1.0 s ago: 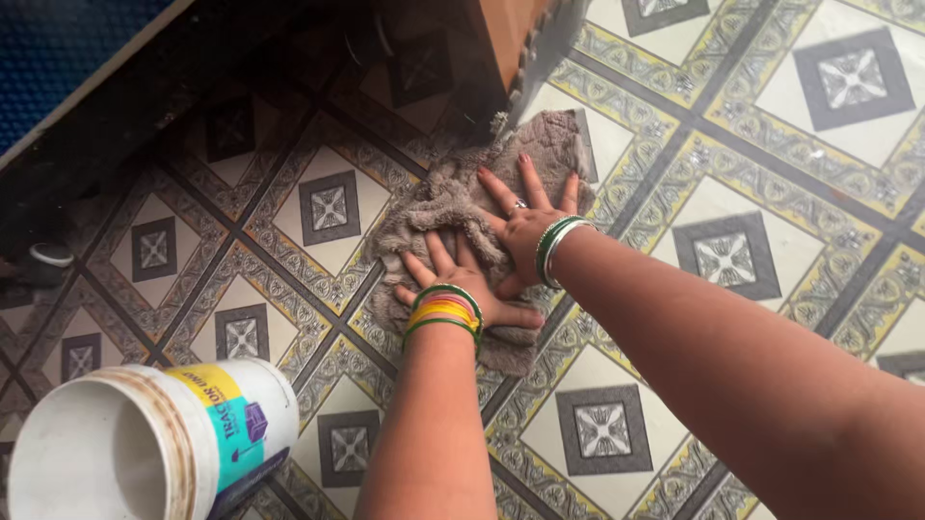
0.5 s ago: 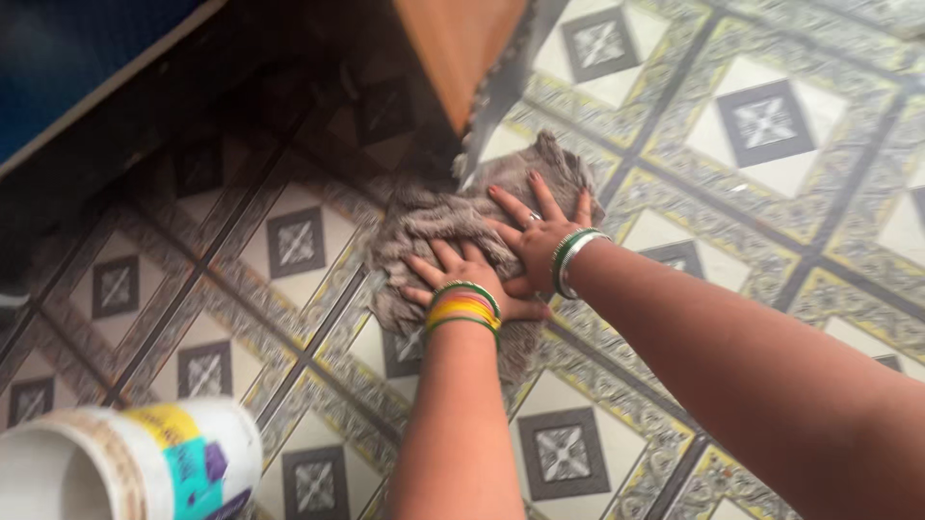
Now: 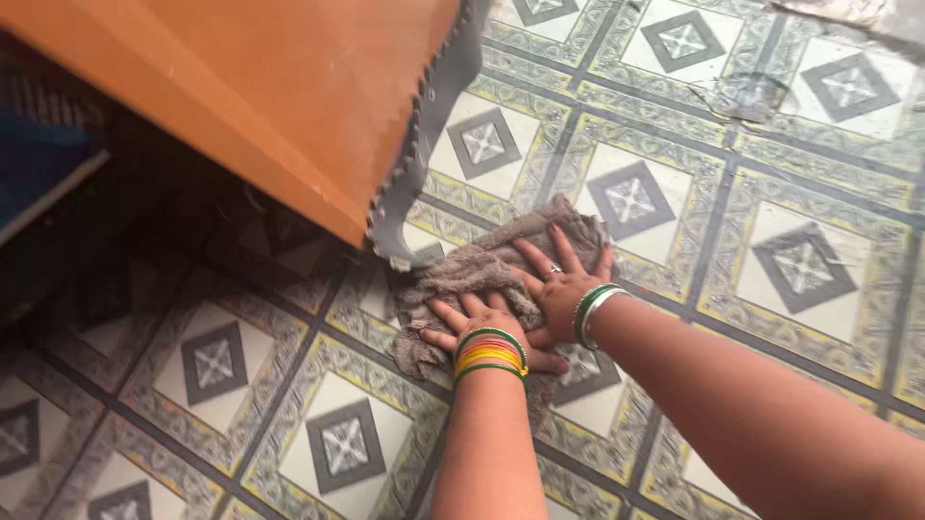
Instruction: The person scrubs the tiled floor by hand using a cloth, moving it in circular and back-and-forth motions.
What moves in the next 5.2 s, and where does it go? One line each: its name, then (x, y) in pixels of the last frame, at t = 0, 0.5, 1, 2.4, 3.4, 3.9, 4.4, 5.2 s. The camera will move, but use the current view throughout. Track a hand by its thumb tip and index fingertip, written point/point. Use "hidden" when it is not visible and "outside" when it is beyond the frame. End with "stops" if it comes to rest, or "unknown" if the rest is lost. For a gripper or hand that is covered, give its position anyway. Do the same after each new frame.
gray-brown cleaning cloth: (500, 289) (515, 225) (529, 277) (590, 208) (653, 249) (653, 195) (644, 272) (623, 241)
left hand: (563, 372)/(484, 287) (590, 269)/(488, 221) (555, 336)/(493, 278) (631, 279)/(567, 192) (698, 337)/(641, 232) (694, 267)/(641, 174) (676, 376)/(627, 264) (655, 333)/(608, 222)
right hand: (525, 349)/(510, 269) (550, 269)/(497, 188) (527, 322)/(540, 250) (590, 254)/(599, 168) (659, 303)/(687, 232) (654, 245)/(680, 175) (645, 337)/(668, 273) (625, 298)/(651, 220)

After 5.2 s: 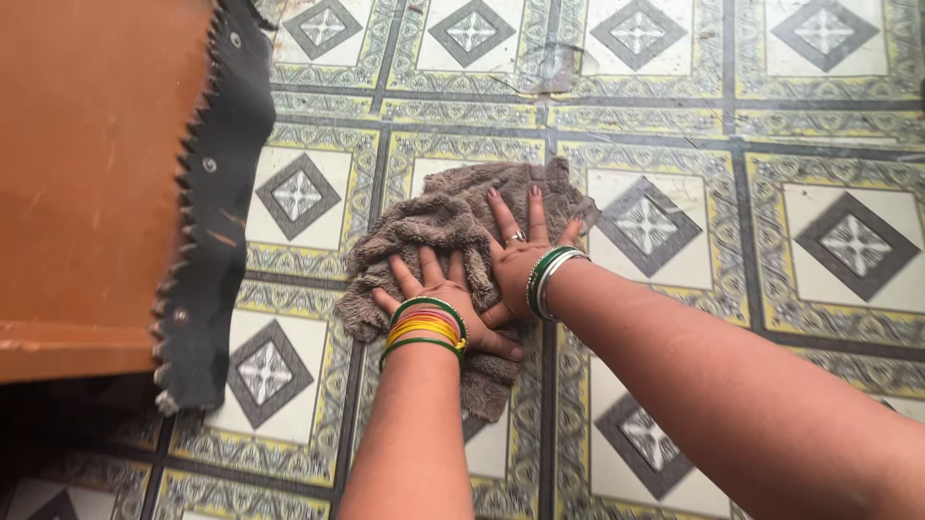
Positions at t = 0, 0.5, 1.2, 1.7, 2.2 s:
gray-brown cleaning cloth: (465, 267) (462, 242) (467, 303) (451, 236) (461, 273)
left hand: (518, 362)/(449, 248) (513, 329)/(438, 224) (518, 428)/(440, 293) (506, 329)/(434, 225) (516, 391)/(432, 267)
right hand: (482, 330)/(492, 231) (474, 305)/(470, 196) (487, 395)/(472, 261) (469, 307)/(470, 202) (477, 359)/(473, 240)

